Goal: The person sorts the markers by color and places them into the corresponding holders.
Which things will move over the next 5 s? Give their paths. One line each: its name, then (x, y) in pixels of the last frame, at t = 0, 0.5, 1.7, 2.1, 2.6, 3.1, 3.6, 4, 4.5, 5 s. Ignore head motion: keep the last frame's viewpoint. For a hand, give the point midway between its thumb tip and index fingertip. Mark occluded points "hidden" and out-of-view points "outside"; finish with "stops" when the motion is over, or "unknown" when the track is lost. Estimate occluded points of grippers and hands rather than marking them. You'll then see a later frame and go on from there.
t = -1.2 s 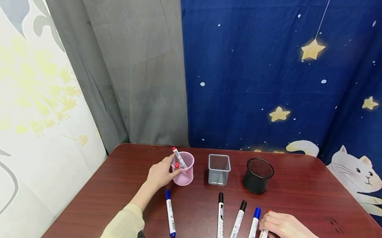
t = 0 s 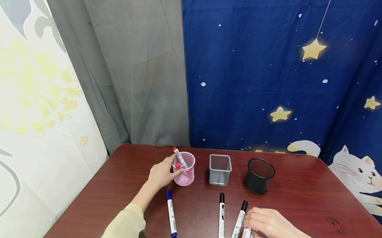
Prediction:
red-capped white marker: (248, 227) (238, 225) (226, 206) (223, 199) (222, 191) (221, 182) (216, 171) (214, 164) (213, 157) (209, 153)
right hand: (244, 229) (235, 224) (220, 206) (218, 201) (217, 194) (216, 184) (212, 172) (209, 165) (208, 157) (204, 152)

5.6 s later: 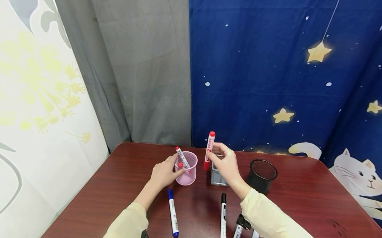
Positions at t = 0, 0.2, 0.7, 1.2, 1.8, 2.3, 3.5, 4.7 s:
red-capped white marker: (209, 150) (207, 149) (203, 146) (196, 145) (191, 146) (188, 160) stops
right hand: (204, 149) (202, 148) (198, 145) (192, 144) (186, 145) (185, 147) (212, 146) (227, 163)

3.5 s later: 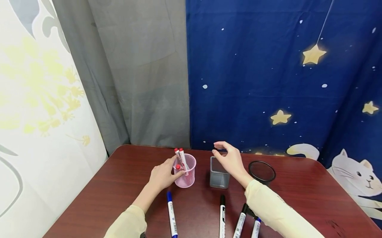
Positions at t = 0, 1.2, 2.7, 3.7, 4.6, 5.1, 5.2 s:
blue-capped white marker: (172, 216) (172, 216) (172, 215) hidden (186, 212) (189, 210) (190, 210)
left hand: (177, 164) (170, 162) (172, 218) unknown
right hand: (210, 148) (225, 165) stops

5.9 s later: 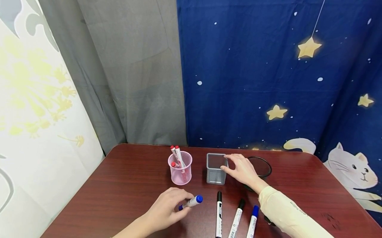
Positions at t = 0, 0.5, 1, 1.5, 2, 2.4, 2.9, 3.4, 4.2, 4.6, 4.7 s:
blue-capped white marker: (190, 203) (194, 198) (195, 197) (200, 197) (204, 192) (206, 189) (208, 186) (209, 177) (210, 169) (211, 166) (211, 165)
left hand: (189, 204) (191, 202) (194, 200) (200, 200) (203, 196) (205, 192) (208, 188) (209, 179) (210, 170) (210, 166) (210, 165)

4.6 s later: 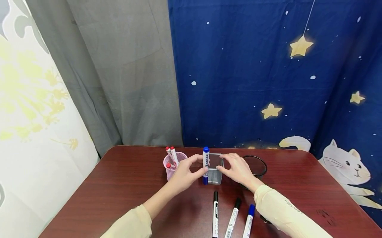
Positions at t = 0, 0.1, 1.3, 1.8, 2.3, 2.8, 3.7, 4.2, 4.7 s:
blue-capped white marker: (205, 166) (205, 165) (208, 153) (207, 150) (208, 148) (208, 151) (211, 167) stops
left hand: (205, 166) (205, 165) (207, 153) (205, 149) (207, 147) (207, 151) (209, 165) (219, 199) (230, 236)

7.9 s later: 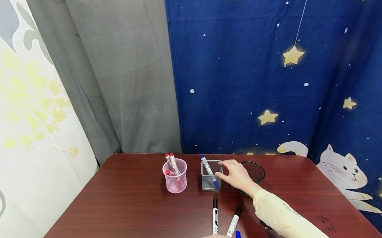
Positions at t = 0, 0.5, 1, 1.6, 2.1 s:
blue-capped white marker: hidden hidden hidden (221, 235) (214, 218)

